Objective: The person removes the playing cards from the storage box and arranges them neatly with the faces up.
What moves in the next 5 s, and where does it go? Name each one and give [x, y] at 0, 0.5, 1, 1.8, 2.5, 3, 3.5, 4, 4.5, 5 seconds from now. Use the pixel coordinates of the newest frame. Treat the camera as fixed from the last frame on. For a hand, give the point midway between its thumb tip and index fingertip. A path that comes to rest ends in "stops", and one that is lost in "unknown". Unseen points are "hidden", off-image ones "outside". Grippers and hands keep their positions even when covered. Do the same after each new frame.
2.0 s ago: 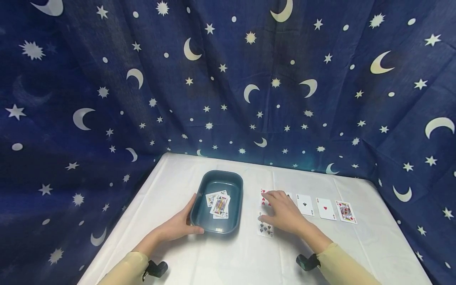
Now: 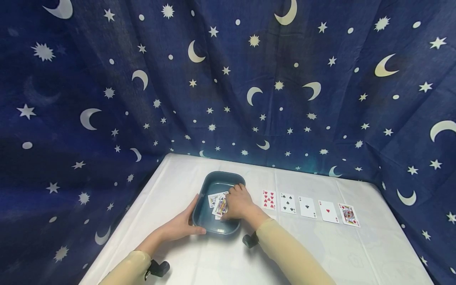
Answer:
jack playing card: [222, 207] [221, 207] [221, 206] [220, 205] [223, 196] [251, 189] [274, 202] [286, 221] [289, 230] [289, 230]
right hand: [226, 210] [226, 210] [226, 210] [223, 208] [227, 199] [255, 191] [279, 204] [291, 223] [294, 233] [294, 234]

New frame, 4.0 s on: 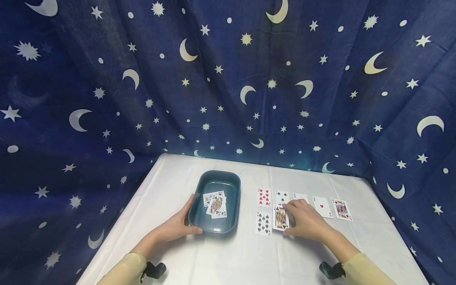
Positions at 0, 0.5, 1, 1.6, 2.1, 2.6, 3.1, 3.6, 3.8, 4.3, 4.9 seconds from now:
jack playing card: [281, 218] [284, 226] stops
right hand: [286, 220] [289, 230] [289, 231] [289, 230] [289, 231] [289, 231] [288, 227] [261, 206] [244, 204] [220, 208] [219, 210]

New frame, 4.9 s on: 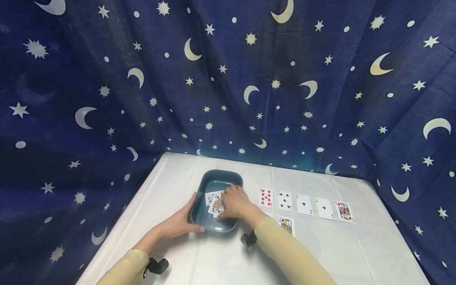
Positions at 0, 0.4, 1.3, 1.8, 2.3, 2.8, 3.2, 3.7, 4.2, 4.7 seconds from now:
queen playing card: [217, 205] [218, 206] [217, 207] [217, 207] [217, 207] [217, 207] [216, 208] [217, 209] [216, 202] [245, 195]
right hand: [221, 210] [221, 209] [222, 208] [222, 208] [222, 208] [222, 208] [222, 209] [222, 210] [221, 205] [250, 197]

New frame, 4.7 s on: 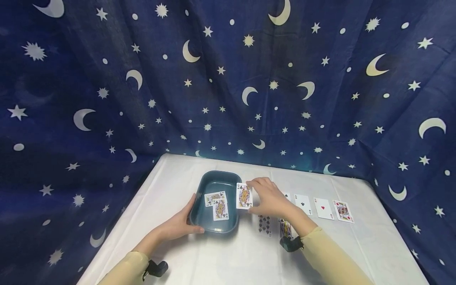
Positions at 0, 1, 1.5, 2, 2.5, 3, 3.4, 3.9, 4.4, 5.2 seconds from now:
queen playing card: [244, 196] [306, 229] [309, 232] stops
right hand: [250, 198] [311, 232] [314, 235] [314, 236] [314, 237] [313, 236] [296, 214] [248, 201] [226, 210] [225, 213]

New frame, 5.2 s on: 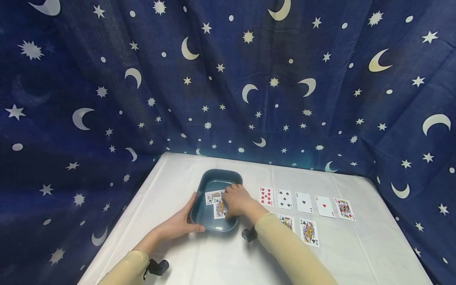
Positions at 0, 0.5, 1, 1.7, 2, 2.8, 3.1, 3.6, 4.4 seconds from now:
queen playing card: [221, 208] [221, 208] [221, 209] [220, 210] [220, 211] [218, 214] [218, 217] stops

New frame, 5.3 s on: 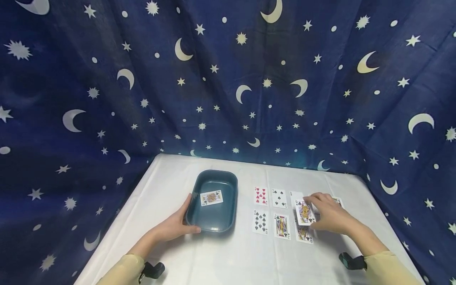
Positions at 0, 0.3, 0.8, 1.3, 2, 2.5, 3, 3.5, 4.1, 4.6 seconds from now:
queen playing card: [305, 211] [324, 228] [326, 233] stops
king playing card: [212, 198] [212, 198] [212, 198] [212, 198] [209, 198] [208, 202] [207, 211] [208, 213] [226, 194] hidden
right hand: [309, 214] [328, 230] [331, 238] [304, 212] [216, 203] [212, 210] [212, 212] [212, 214] [231, 196] unknown

